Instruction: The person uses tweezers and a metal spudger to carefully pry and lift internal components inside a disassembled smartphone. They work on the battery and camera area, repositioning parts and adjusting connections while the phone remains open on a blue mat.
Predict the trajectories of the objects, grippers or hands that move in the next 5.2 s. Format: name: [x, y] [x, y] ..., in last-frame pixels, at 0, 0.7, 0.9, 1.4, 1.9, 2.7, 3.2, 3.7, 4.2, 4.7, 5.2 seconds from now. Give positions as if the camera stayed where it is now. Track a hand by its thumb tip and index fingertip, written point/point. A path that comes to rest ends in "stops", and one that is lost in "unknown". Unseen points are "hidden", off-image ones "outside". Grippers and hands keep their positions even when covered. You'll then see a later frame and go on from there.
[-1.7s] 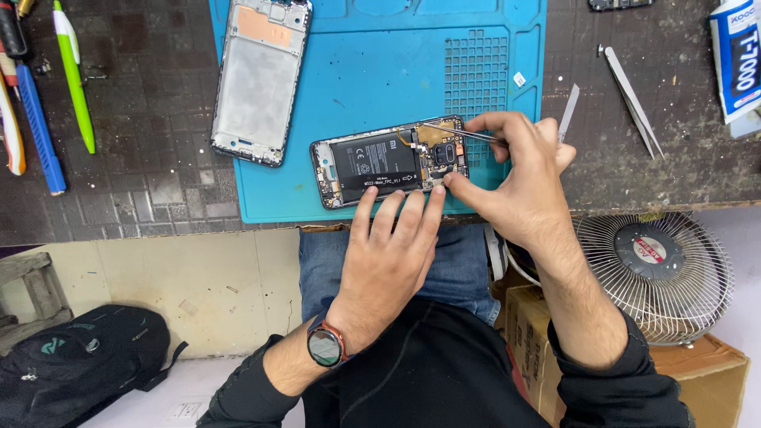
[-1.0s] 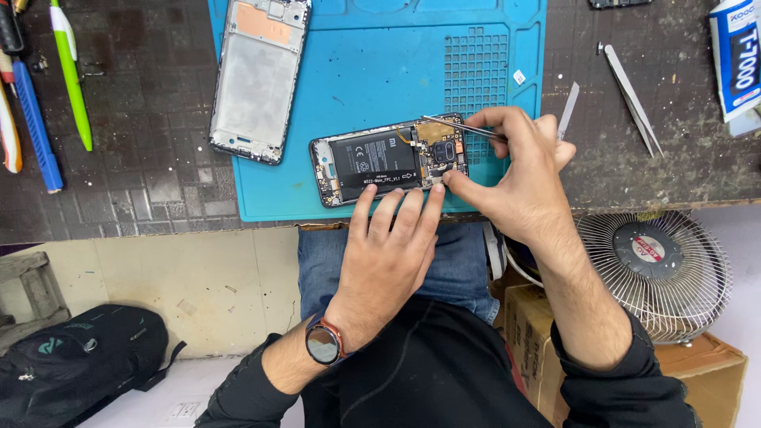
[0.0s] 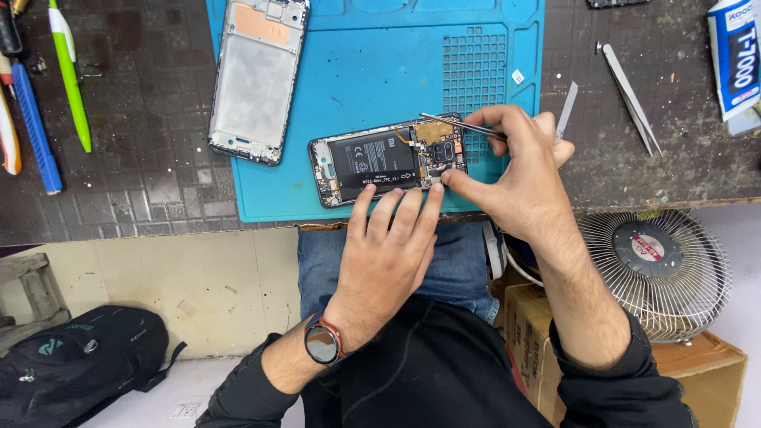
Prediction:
long metal tweezers: [480, 130] [478, 128] [479, 129] [481, 128] [479, 130] [532, 139] [591, 151] [583, 159] [519, 181] stops
left hand: [430, 235]/[436, 187] [429, 234]/[436, 186] [429, 234]/[437, 187] [429, 234]/[438, 187] [428, 229]/[435, 186] [425, 192]/[423, 181] [422, 197]/[417, 185] [421, 201]/[419, 190] [420, 199]/[418, 186] [425, 196]/[421, 184] [425, 195]/[421, 185]
right hand: [446, 180]/[471, 125] [450, 172]/[468, 124] [450, 176]/[470, 123] [446, 179]/[471, 125] [449, 179]/[469, 125] [508, 143]/[515, 135] [575, 151]/[544, 139] [523, 155]/[525, 143] [471, 182]/[473, 173] [466, 185]/[466, 177] [466, 184]/[467, 178]

